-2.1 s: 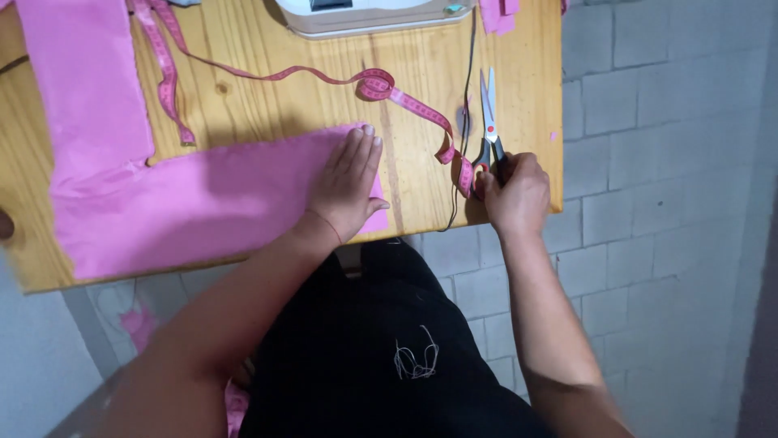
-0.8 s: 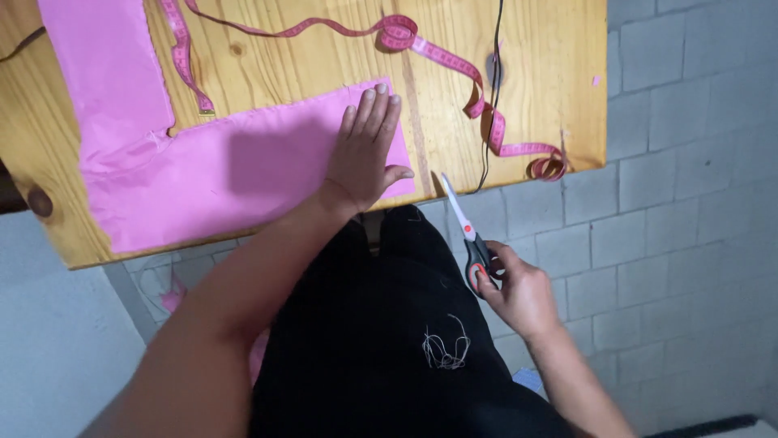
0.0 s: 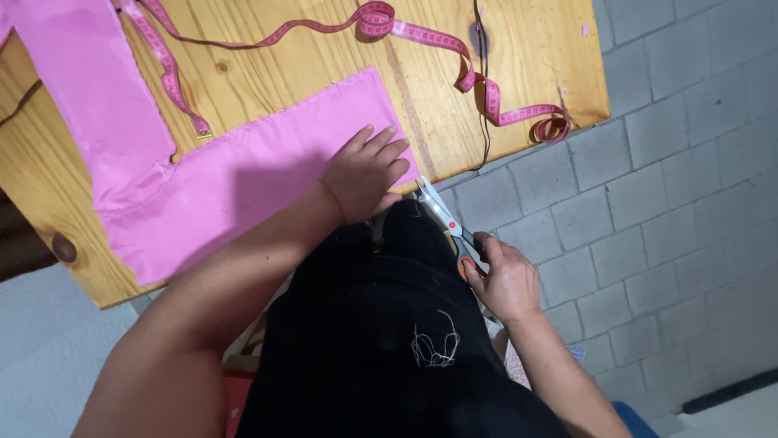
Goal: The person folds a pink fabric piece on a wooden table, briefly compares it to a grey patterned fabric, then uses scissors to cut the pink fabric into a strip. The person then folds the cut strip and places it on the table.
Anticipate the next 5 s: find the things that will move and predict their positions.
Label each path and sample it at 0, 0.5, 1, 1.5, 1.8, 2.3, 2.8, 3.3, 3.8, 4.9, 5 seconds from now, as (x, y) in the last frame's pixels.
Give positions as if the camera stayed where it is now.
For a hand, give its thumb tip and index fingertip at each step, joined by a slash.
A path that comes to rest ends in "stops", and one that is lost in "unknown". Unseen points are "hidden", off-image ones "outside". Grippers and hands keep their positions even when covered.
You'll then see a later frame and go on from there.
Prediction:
scissors with black and red handles: (453, 229) (467, 147) (423, 80) stops
left hand: (393, 198)/(404, 165) (390, 208)/(412, 167) (392, 210)/(411, 169) (395, 210)/(411, 173) (395, 208)/(412, 172) (394, 209)/(413, 172) (394, 209)/(413, 170) (393, 208)/(414, 168) (392, 207)/(413, 168) (395, 216)/(412, 169) (399, 213)/(407, 155)
right hand: (465, 265)/(477, 237) (464, 185)/(489, 167) (423, 152)/(426, 148) (402, 138)/(404, 133) (394, 113)/(396, 110) (382, 79)/(388, 75) (402, 143)/(402, 134) (396, 141)/(395, 138) (395, 123)/(397, 121) (377, 79)/(378, 71) (398, 89)/(400, 85)

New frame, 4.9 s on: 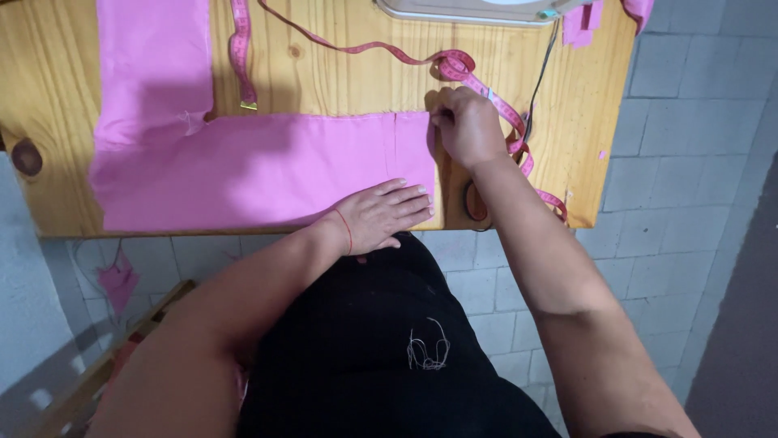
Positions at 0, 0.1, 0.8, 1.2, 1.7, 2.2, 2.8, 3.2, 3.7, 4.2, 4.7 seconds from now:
scissors with black and red handles: (479, 195) (479, 195) (479, 195) (479, 195) (490, 151) (493, 153) (412, 215) (424, 205) (493, 217) (492, 254) (499, 269)
left hand: (399, 245)/(433, 210) (407, 246)/(436, 199) (427, 192)/(450, 157) (425, 194)/(444, 152) (399, 185)/(381, 191) (407, 184)/(395, 188) (375, 192)/(378, 181) (372, 198)/(379, 183) (370, 200)/(383, 177) (441, 217)/(456, 144) (448, 236)/(468, 157)
right hand: (432, 120)/(436, 114) (450, 139)/(453, 136) (439, 207)/(434, 206) (481, 217)/(476, 213) (473, 187)/(506, 171) (485, 170)/(508, 161) (408, 230)/(421, 214) (411, 214)/(423, 217) (473, 216)/(477, 215) (477, 243)/(473, 241) (497, 271)/(484, 260)

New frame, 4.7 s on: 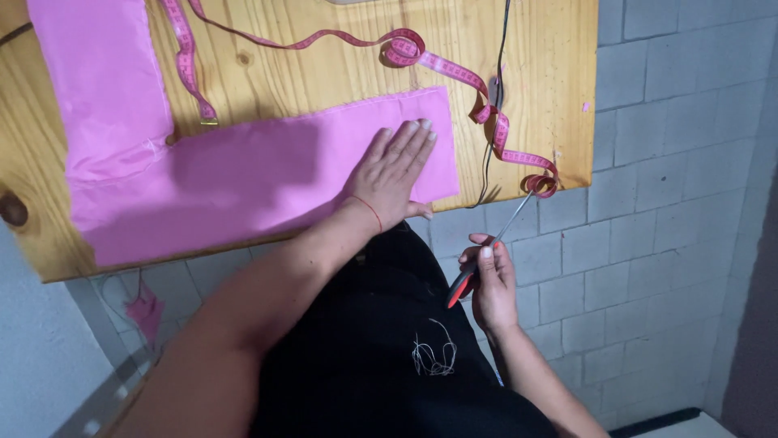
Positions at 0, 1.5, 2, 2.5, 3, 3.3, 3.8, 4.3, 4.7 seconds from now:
scissors with black and red handles: (490, 246) (440, 266) (431, 255) (424, 237) (423, 229) stops
left hand: (431, 220)/(436, 136) (405, 233)/(410, 220) (401, 235)/(409, 213) (400, 230)/(410, 211) stops
right hand: (487, 248)/(474, 238) (435, 304)/(437, 299) (427, 290)/(431, 292) (416, 271)/(421, 273) (413, 264)/(420, 267) stops

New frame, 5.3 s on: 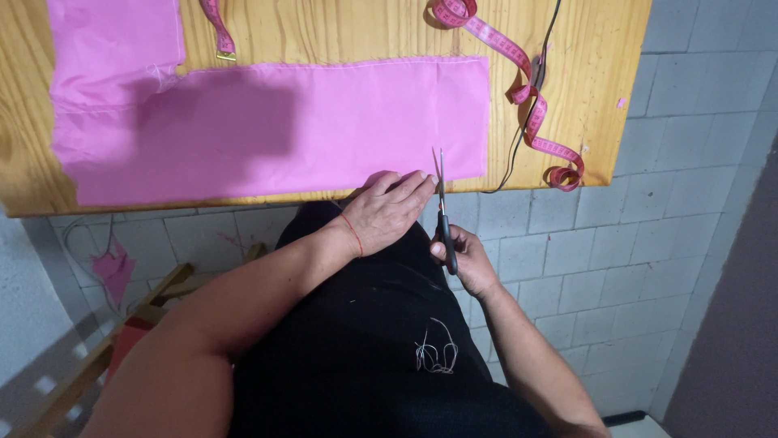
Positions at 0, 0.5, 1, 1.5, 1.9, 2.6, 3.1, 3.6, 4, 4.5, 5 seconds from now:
scissors with black and red handles: (442, 208) (442, 209) (442, 209) (442, 209) (442, 209) (442, 200) (444, 200) (444, 193) (445, 182) (446, 174) (446, 171)
right hand: (426, 244)/(430, 246) (424, 244)/(428, 248) (424, 243)/(429, 249) (426, 241)/(432, 248) (425, 242)/(433, 250) (427, 234)/(432, 242) (427, 233)/(433, 243) (428, 225)/(435, 239) (428, 216)/(436, 231) (427, 207)/(436, 226) (426, 201)/(438, 223)

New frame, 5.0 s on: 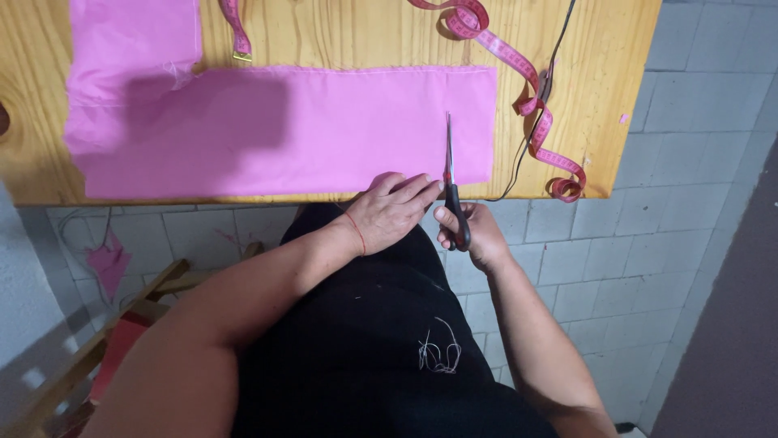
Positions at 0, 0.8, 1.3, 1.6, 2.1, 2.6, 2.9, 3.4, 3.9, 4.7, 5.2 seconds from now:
scissors with black and red handles: (451, 178) (453, 159) (453, 154) (452, 152) (455, 157) (456, 158) (455, 154) (454, 154) (453, 145) (454, 130) (450, 123)
L-shaped pink fabric piece: (221, 133) (222, 133) (221, 133) (221, 132) (216, 126) (215, 120) stops
left hand: (422, 206)/(426, 199) (421, 207)/(430, 198) (419, 205)/(429, 196) (422, 205)/(431, 195) (438, 80)/(438, 70) (440, 88)/(443, 81) (445, 86)/(440, 81) (445, 87)/(430, 81) (440, 85)/(431, 79) (443, 88)/(438, 82) (436, 88)/(436, 85)
right hand: (430, 206)/(441, 228) (433, 189)/(443, 211) (431, 182)/(444, 206) (430, 179)/(444, 204) (435, 192)/(443, 208) (436, 198)/(441, 206) (435, 194)/(440, 201) (432, 193)/(435, 201) (430, 182)/(447, 197) (433, 169)/(443, 185) (432, 163)/(447, 178)

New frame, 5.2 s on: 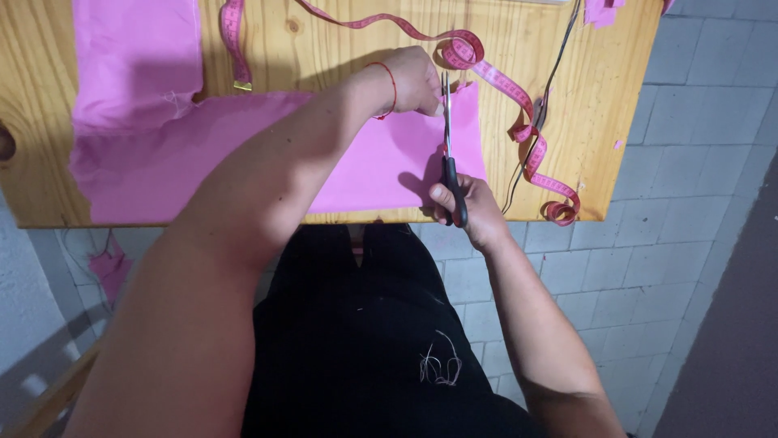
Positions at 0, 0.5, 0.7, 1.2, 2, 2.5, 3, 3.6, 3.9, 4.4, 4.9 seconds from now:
scissors with black and red handles: (447, 150) (449, 145) (449, 147) (523, 169) (587, 111) (588, 92) stops
L-shaped pink fabric piece: (214, 145) (214, 144) (215, 143) (209, 144) (240, 148) (193, 155) (209, 163) (240, 160) (212, 156) (209, 159) (195, 157)
small pink fabric strip: hidden hidden hidden (465, 136) (465, 136) (464, 140) (464, 134) outside stops
left hand: (434, 114)/(434, 112) (433, 113)/(435, 110) (438, 116)/(439, 111) (439, 79)/(450, 54) (89, 162)/(40, 167) (76, 160)/(67, 167) (67, 151)/(67, 157) (103, 159)/(80, 156) (87, 163)/(65, 170) (86, 176)/(68, 171) (65, 176)/(62, 175)
right hand: (428, 189)/(443, 203) (430, 184)/(448, 204) (431, 187)/(443, 206) (491, 197)/(499, 198) (582, 159)/(584, 161) (489, 158)/(489, 145) (467, 142)/(477, 133) outside outside outside outside

